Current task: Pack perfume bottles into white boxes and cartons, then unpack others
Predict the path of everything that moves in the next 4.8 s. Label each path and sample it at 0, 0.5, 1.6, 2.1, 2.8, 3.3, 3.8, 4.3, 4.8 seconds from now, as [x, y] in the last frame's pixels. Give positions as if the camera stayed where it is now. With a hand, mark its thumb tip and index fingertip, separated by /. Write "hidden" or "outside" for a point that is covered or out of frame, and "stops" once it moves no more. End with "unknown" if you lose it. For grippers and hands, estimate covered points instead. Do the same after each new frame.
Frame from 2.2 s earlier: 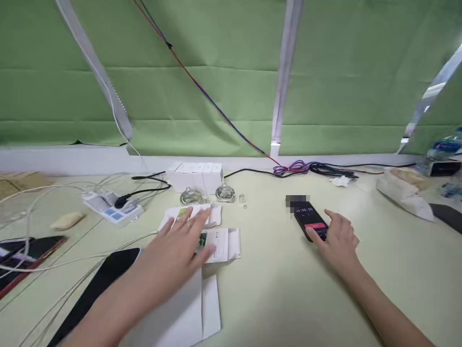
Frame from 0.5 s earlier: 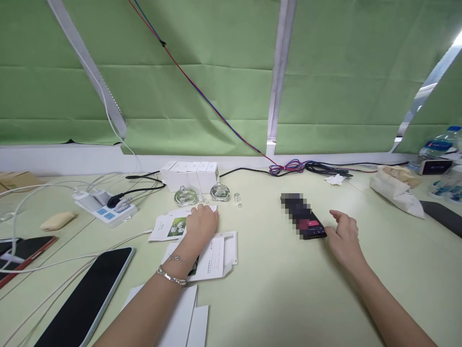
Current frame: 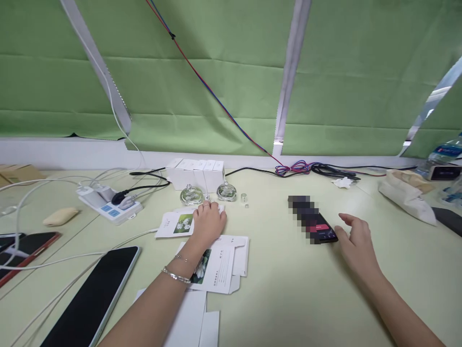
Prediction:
white flower-printed perfume box: [217, 264] [217, 264] [217, 264] [217, 264] [212, 256] [238, 243] [243, 251] [242, 247] [241, 243]
round glass perfume bottle: [227, 193] [227, 193] [236, 203] [219, 195] [224, 192] stops
flat white flower-printed box: [186, 224] [192, 215] stops
left hand: [221, 211]/[216, 208] [206, 196]/[201, 196] [183, 281]/[188, 260] unknown
right hand: [336, 226]/[336, 217] [263, 209]/[257, 206] [237, 204]/[238, 199] [219, 193]/[221, 188] [228, 284]/[231, 236] [258, 269]/[255, 235] [273, 255]/[258, 243] [266, 262]/[259, 252] [264, 270]/[248, 248]

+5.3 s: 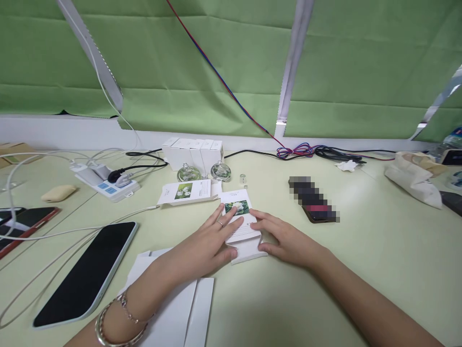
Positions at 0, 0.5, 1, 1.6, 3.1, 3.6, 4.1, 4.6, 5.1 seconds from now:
white flower-printed perfume box: [241, 224] [244, 223] [244, 223] [242, 221] [242, 216] [242, 217] [243, 215] [244, 213] [244, 211]
left hand: [234, 249]/[244, 220] [235, 242]/[249, 220] [234, 242]/[248, 222] [234, 242]/[248, 222] [237, 241]/[247, 224] [244, 243]/[245, 222] [245, 242]/[244, 217] [244, 239]/[245, 213] [244, 236]/[249, 216]
right hand: [262, 246]/[250, 231] [264, 243]/[256, 231] [266, 245]/[257, 250] [262, 250]/[264, 253] [253, 241]/[247, 222] [262, 243]/[260, 229] [263, 237]/[266, 236] [262, 234]/[266, 233] [259, 230]/[253, 222]

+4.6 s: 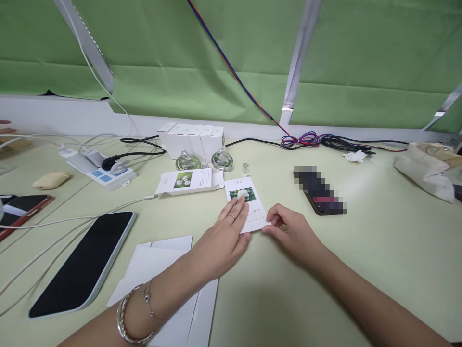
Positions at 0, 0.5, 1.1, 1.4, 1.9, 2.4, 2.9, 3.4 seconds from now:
white flower-printed perfume box: [246, 204] [246, 202] [241, 207] [243, 206] [258, 213] [263, 225] [254, 217] [233, 204]
left hand: [246, 231]/[247, 204] [247, 228]/[252, 207] [230, 202]/[212, 190] [237, 211]/[231, 200] [250, 239]/[248, 196] [262, 264]/[268, 233] [227, 219]/[243, 213] [211, 196]/[220, 179]
right hand: [265, 226]/[270, 225] [262, 222]/[256, 213] [264, 225]/[256, 227] [264, 227]/[263, 230] [264, 237]/[283, 191] [261, 258]/[259, 198] [274, 223]/[273, 212] [251, 207]/[257, 196]

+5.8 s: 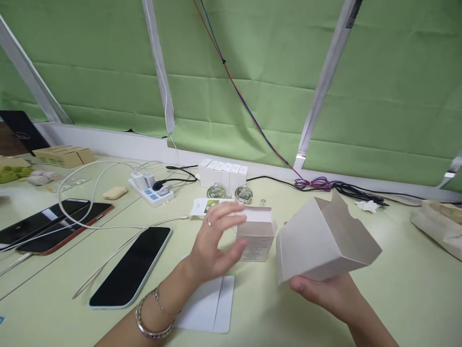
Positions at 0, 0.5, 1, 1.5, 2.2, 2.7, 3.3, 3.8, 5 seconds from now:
white flower-printed perfume box: [256, 236] [256, 236] [256, 236] [256, 236] [256, 236] [256, 236] [256, 236] [260, 255] [263, 252]
white cardboard insert: [309, 253] [297, 238] [280, 237] [293, 236] [294, 233] [294, 241] [321, 224] [278, 220] [265, 233]
left hand: [245, 242]/[250, 221] [261, 261]/[274, 246] [239, 237]/[244, 232] [225, 252]/[257, 214] [254, 245]/[260, 225] [255, 255]/[258, 246] [238, 230]/[241, 212] [256, 243]/[262, 222] [252, 250]/[260, 227]

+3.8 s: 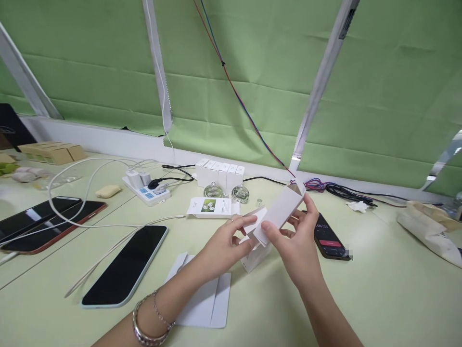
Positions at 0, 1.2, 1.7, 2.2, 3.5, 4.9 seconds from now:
white flower-printed perfume box: [258, 251] [260, 248] [259, 246] [259, 244] [264, 244] [268, 261]
white cardboard insert: [276, 215] [264, 228] [262, 233] [260, 227] [263, 234] hidden
left hand: [254, 239]/[259, 219] [249, 246]/[258, 224] [247, 240]/[259, 225] [244, 235]/[255, 222] [256, 240]/[263, 228] [247, 251]/[269, 240]
right hand: [269, 219]/[302, 193] [281, 227]/[276, 203] [274, 230]/[262, 217] [281, 230]/[276, 218] [291, 247]/[282, 245] [293, 266]/[281, 276]

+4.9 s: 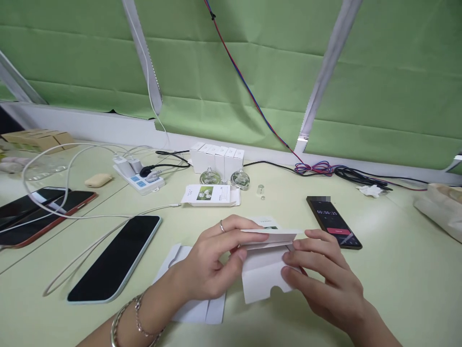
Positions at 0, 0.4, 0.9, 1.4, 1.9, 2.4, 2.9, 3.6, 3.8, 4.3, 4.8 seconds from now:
white flower-printed perfume box: [267, 260] [265, 253] [262, 250] [260, 237] [257, 245] [257, 245] [274, 253] [270, 244] [271, 246] [276, 237] [275, 238]
left hand: [241, 250]/[268, 237] [241, 239]/[264, 226] [243, 235]/[261, 224] [244, 224]/[254, 210] [242, 223]/[256, 212] [242, 218]/[257, 216] [267, 277]/[260, 222] [265, 264]/[259, 222] [262, 264]/[257, 219] [242, 217]/[244, 199] [270, 270]/[260, 213]
right hand: [297, 264]/[282, 277] [294, 264]/[282, 270] [291, 262]/[279, 270] [292, 244]/[280, 247] [278, 235]/[275, 246] [284, 248]/[273, 254] [312, 231]/[289, 234] [290, 202]/[279, 205] [309, 232]/[307, 225] [275, 263]/[281, 247] [265, 264]/[274, 238]

